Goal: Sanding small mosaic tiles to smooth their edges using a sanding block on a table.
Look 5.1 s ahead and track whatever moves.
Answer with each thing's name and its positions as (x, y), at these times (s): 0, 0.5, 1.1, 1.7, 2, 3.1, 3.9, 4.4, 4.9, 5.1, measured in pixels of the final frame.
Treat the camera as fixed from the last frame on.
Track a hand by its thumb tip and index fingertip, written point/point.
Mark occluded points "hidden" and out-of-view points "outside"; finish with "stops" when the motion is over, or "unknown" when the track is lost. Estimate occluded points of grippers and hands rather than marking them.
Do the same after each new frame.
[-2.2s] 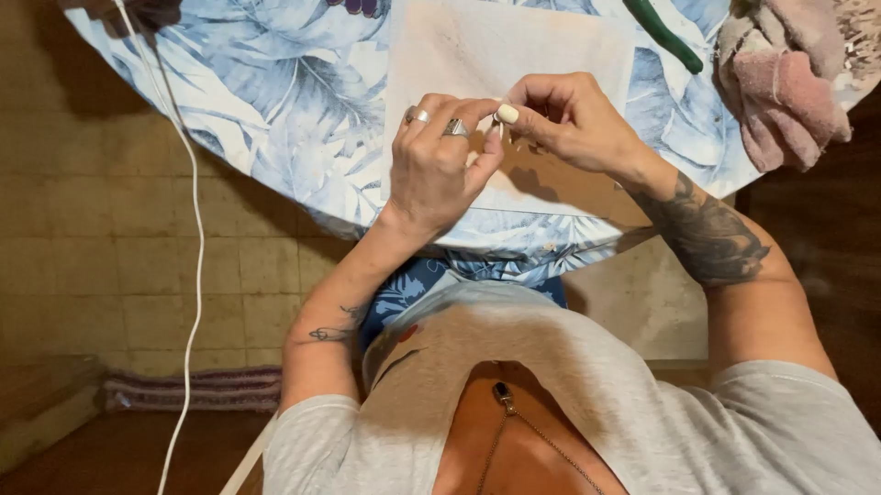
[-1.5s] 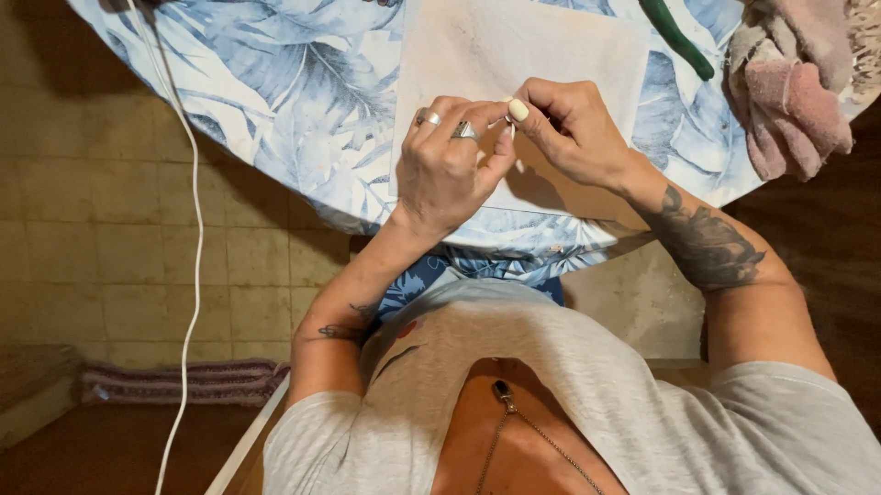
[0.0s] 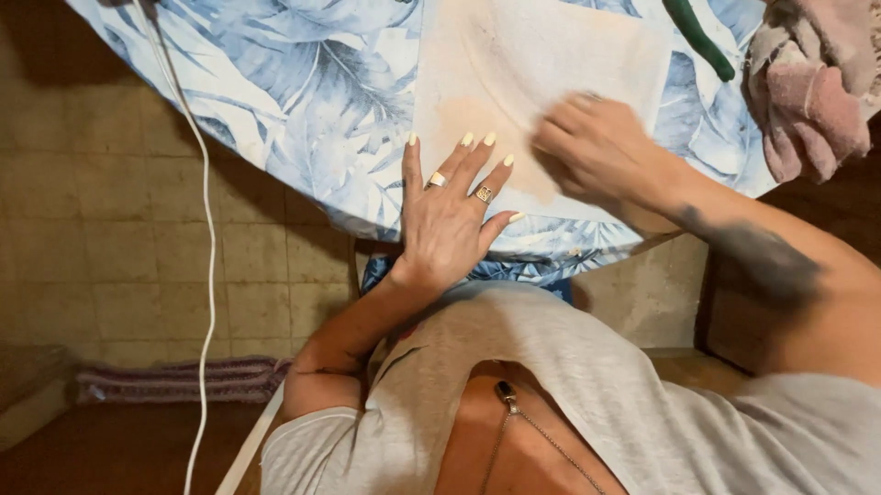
sandpaper sheet: (531, 104) (531, 104) (531, 104) (531, 104) (546, 108) (635, 60) (547, 116) stops
left hand: (516, 213)/(507, 165) (521, 215)/(511, 165) (523, 221)/(511, 168) (528, 219)/(513, 168) (528, 224)/(512, 169) (708, 321)/(693, 279) (544, 232)/(550, 197) (523, 242)/(523, 199) (524, 250)/(521, 202) (522, 249)/(518, 199)
right hand: (537, 143)/(548, 147) (463, 21)/(480, 35) (479, 78)/(498, 88) (676, 107)/(672, 124) (659, 106)/(659, 137) (805, 22)/(813, 58) (676, 107)/(684, 115) (598, 165)/(612, 167) (471, 41)/(486, 67) (554, 166)/(562, 170)

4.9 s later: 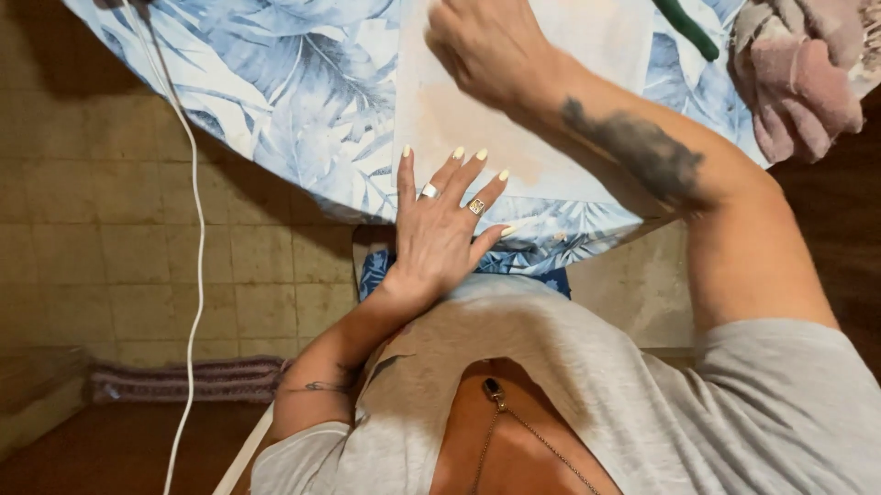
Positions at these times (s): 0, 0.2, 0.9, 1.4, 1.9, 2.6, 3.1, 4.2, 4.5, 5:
left hand: (508, 228)/(504, 180) (506, 227)/(501, 177) (509, 236)/(501, 179) (540, 143)/(540, 96) (533, 141)/(534, 117) (515, 204)/(504, 155) (517, 211)/(501, 154) (546, 136)/(533, 144) (537, 134)/(545, 121) (518, 192)/(505, 145)
right hand: (446, 18)/(462, 44) (534, 141)/(543, 145) (515, 145)/(533, 146) (560, 112)/(562, 131) (539, 121)/(546, 140) (444, 16)/(459, 28) (497, 121)/(496, 119) (560, 113)/(546, 137) (553, 122)/(549, 139) (503, 106)/(499, 107)

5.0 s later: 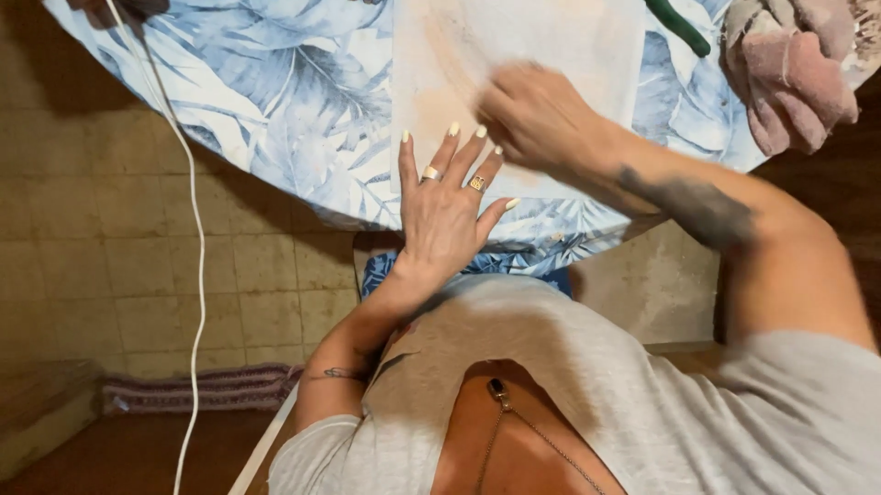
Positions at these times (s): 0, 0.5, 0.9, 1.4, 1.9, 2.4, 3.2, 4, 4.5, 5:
left hand: (513, 199)/(499, 154) (512, 208)/(499, 155) (515, 212)/(496, 155) (519, 164)/(513, 121) (527, 138)/(514, 166) (509, 194)/(495, 153) (505, 189)/(490, 151) (525, 145)/(498, 183) (510, 208)/(493, 158) (507, 210)/(493, 158)
right hand: (495, 115)/(492, 116) (559, 159)/(570, 146) (434, 44)/(453, 54) (554, 118)/(569, 130) (539, 119)/(539, 142) (581, 134)/(591, 136) (611, 121)/(597, 109) (529, 133)/(530, 145) (483, 129)/(495, 128) (579, 142)/(591, 149)

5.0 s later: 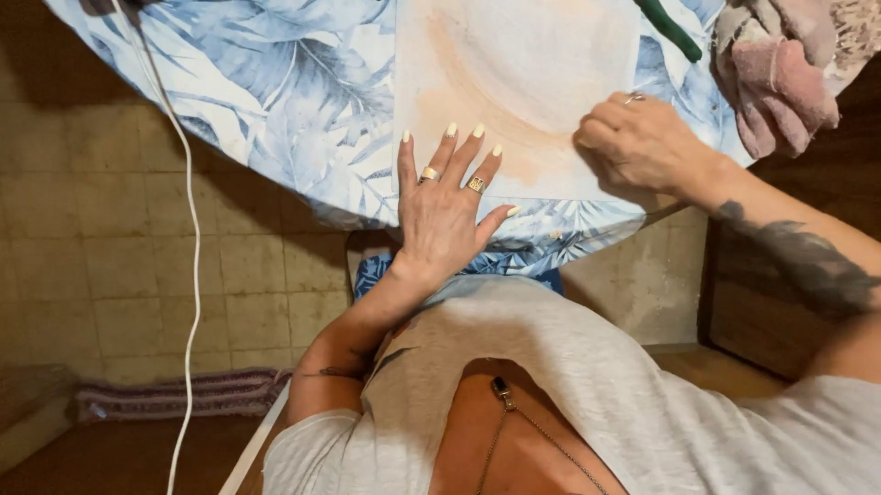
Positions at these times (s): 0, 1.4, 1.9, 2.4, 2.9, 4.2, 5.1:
left hand: (511, 206)/(498, 154) (518, 219)/(500, 159) (530, 161)/(536, 128) (530, 178)/(518, 138) (512, 201)/(497, 154) (525, 155)/(521, 117) (510, 197)/(495, 153)
right hand: (582, 140)/(593, 147) (618, 146)/(620, 143) (543, 128)/(545, 156) (561, 142)/(574, 148) unknown

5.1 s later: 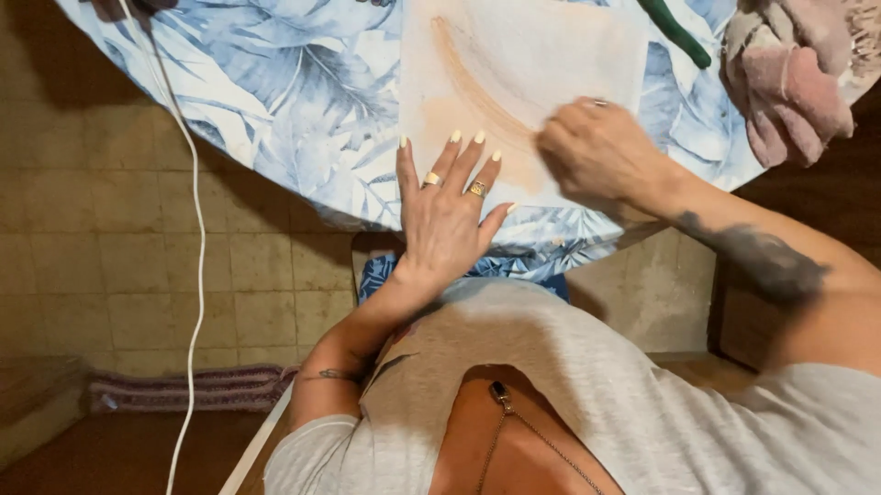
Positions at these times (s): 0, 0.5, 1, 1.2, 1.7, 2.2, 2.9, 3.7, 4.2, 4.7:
left hand: (512, 202)/(497, 157) (508, 206)/(494, 159) (511, 211)/(498, 162) (513, 212)/(497, 161) (506, 215)/(495, 163) (507, 214)/(494, 161) (540, 160)/(552, 121) (541, 165)/(548, 139) (515, 196)/(503, 153) (525, 206)/(501, 154)
right hand: (537, 140)/(550, 142) (532, 137)/(549, 132) (592, 132)/(603, 133) (519, 128)/(537, 126) (558, 142)/(573, 137) unknown

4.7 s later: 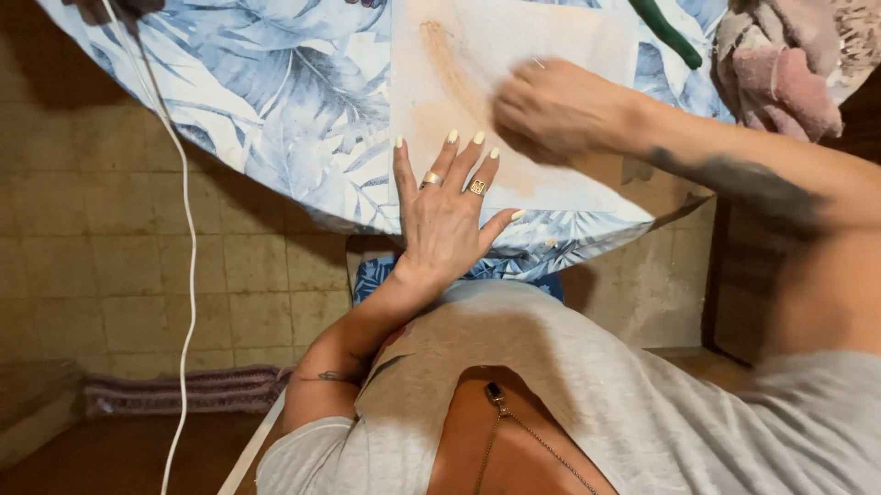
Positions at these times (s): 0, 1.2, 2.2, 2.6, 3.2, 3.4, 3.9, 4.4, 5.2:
small white mosaic tile: hidden (542, 134) (527, 154) (525, 171) (528, 158) (529, 154) (532, 143) (526, 153) hidden
left hand: (518, 209)/(493, 158) (455, 187)/(499, 165) (524, 165)/(530, 140) (520, 181)/(528, 151) (501, 209)/(495, 166) (506, 213)/(493, 170) (517, 175)/(513, 133) (519, 166)/(524, 140) (509, 206)/(498, 166)
right hand: (494, 124)/(516, 116) (556, 127)/(536, 147) (537, 147)/(530, 186) (527, 158)/(530, 178) (443, 43)/(450, 49) (503, 131)/(524, 120) (540, 138)/(526, 151) (527, 145)/(538, 177) unknown

